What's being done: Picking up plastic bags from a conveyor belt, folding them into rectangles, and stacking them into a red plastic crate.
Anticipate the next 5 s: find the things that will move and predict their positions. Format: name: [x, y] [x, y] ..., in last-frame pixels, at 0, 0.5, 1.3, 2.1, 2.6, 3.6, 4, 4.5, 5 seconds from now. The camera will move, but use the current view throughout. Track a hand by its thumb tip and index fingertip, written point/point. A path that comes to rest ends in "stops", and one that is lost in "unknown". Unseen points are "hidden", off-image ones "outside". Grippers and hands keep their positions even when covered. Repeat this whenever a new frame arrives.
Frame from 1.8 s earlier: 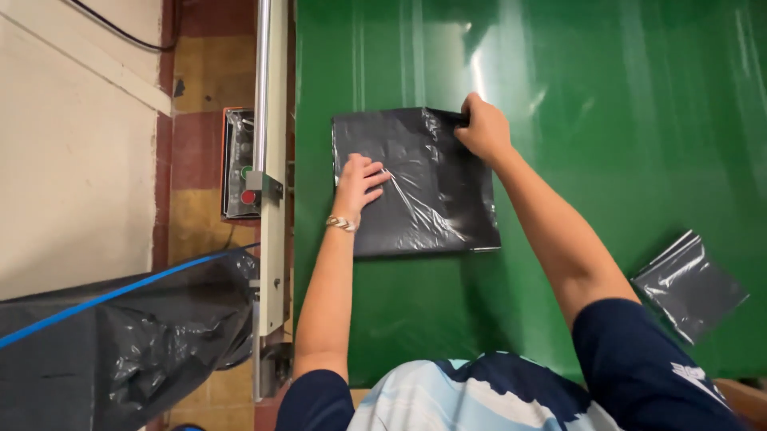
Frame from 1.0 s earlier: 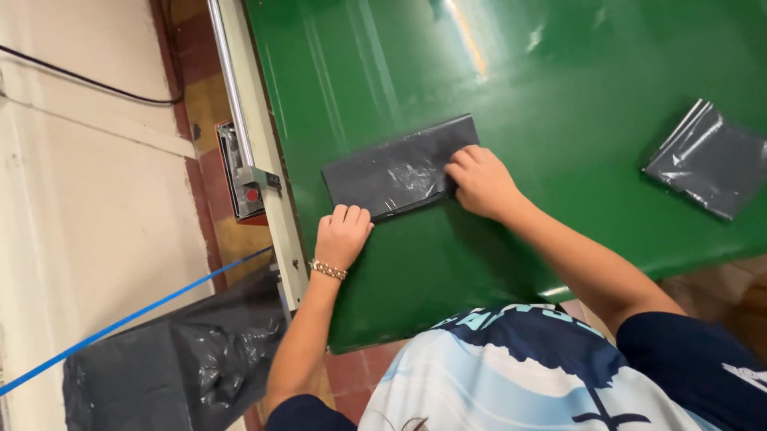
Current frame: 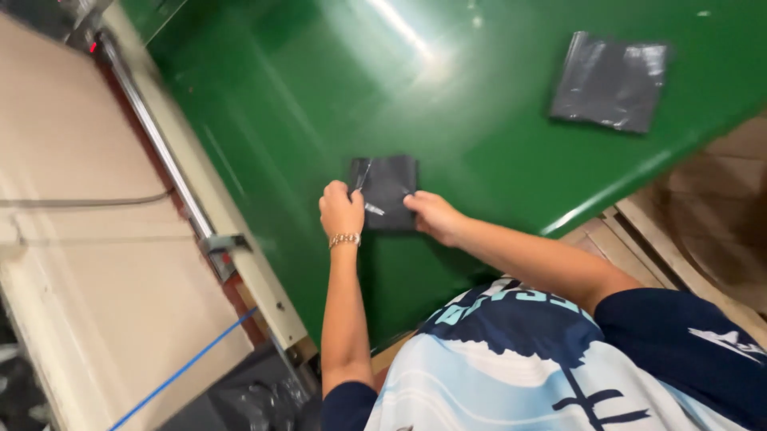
black plastic bag: [385, 192] [606, 90] [673, 85] outside outside outside outside stops
left hand: [356, 193]/[346, 192] [550, 94]/[533, 91] [583, 80]/[580, 63] outside outside outside outside outside outside
right hand: [400, 197]/[403, 204] [625, 101]/[651, 66] [681, 105]/[741, 49] outside outside outside outside outside outside

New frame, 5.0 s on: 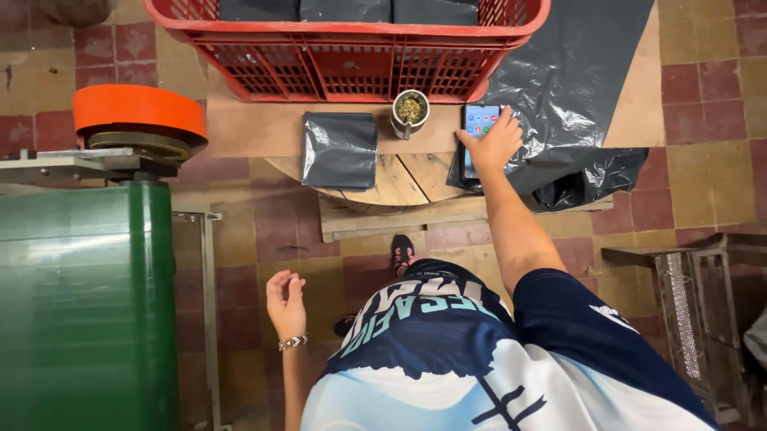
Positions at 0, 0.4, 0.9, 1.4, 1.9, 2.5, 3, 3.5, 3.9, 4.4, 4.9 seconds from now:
left hand: [296, 281]/[288, 272] [299, 288]/[292, 280] [270, 339]/[269, 330] outside outside outside [139, 419]/[141, 419] outside outside outside outside

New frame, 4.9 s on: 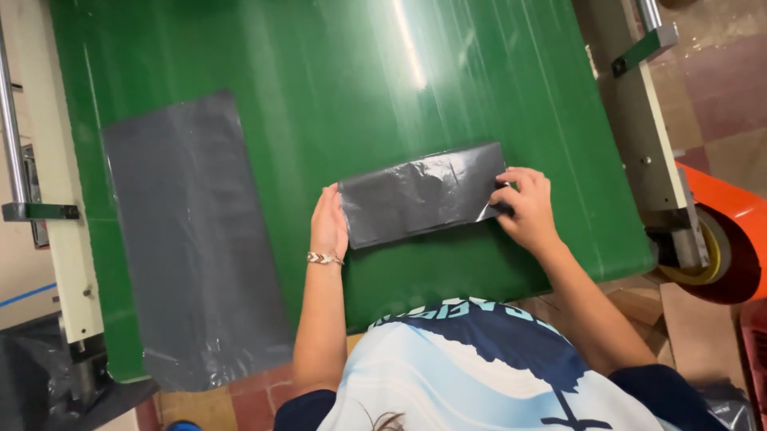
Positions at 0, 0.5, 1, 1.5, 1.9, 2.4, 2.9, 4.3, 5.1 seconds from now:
black plastic bag: [422, 195] [420, 199] [434, 222] [455, 212] [458, 219] [449, 220] stops
black plastic bag: [195, 242] [195, 242] [195, 242] [195, 242] [195, 242] [183, 253] [179, 221] [206, 198] [222, 210]
left hand: [328, 192]/[336, 185] [413, 216]/[387, 177] [424, 269]/[416, 264] [414, 191]/[403, 196] [409, 231]/[398, 232] [214, 378]/[192, 362] [99, 306]/[103, 294] [153, 275]/[150, 285] [188, 233]/[186, 217]
right hand: [496, 207]/[495, 200] [421, 198]/[432, 153] [425, 276]/[414, 260] [484, 220]/[480, 216] [502, 217]/[508, 212] [290, 356]/[242, 365] [229, 250]/[229, 244] [269, 235]/[275, 210] [242, 158]/[248, 141]

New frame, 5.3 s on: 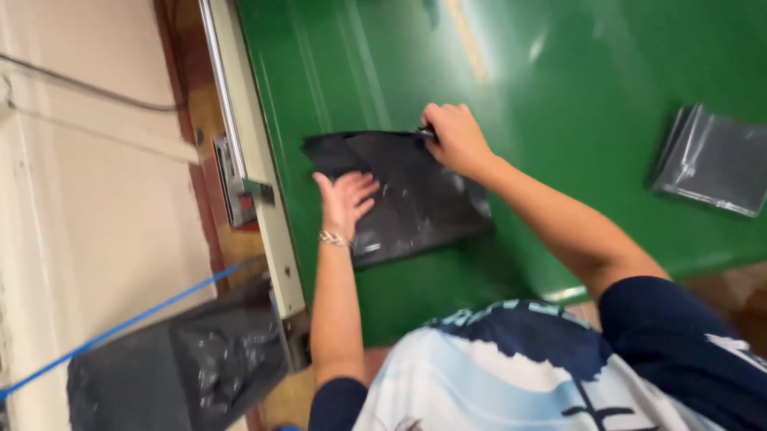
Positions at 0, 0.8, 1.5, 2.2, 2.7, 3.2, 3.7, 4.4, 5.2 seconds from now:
black plastic bag: [401, 195] [415, 217] [417, 233] [432, 223] [488, 235] [728, 156] [686, 149] outside outside
left hand: [318, 179]/[360, 176] [398, 222]/[373, 195] [393, 293]/[383, 292] [406, 225]/[392, 233] [471, 234]/[457, 232] [700, 142]/[673, 144] [669, 137]/[640, 128] outside outside
right hand: [429, 147]/[427, 133] [405, 241]/[400, 209] [410, 295]/[395, 271] [459, 234]/[453, 234] [507, 249]/[521, 225] outside [741, 156]/outside outside outside

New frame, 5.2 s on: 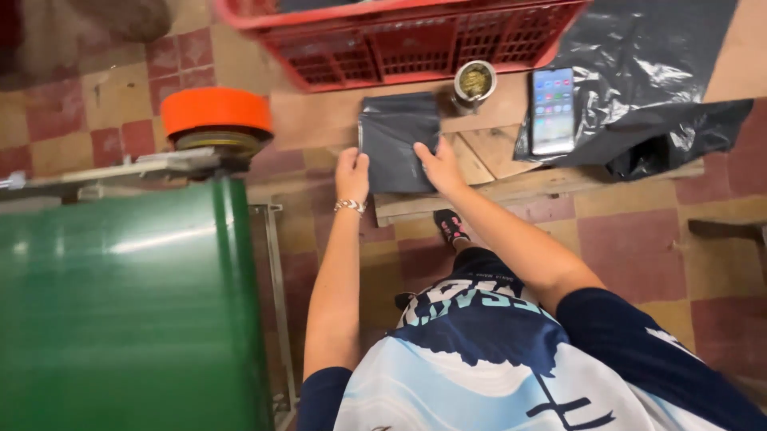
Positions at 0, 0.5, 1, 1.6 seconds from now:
black plastic bag: [400, 148] [391, 136] [403, 117] [403, 117]
left hand: [364, 156]/[359, 151] [359, 138]/[354, 135] [411, 113]/[378, 97] [420, 111]/[381, 94]
right hand: [417, 143]/[423, 135] [507, 157]/[505, 150] [557, 117]/[551, 102] [567, 144]/[572, 129]

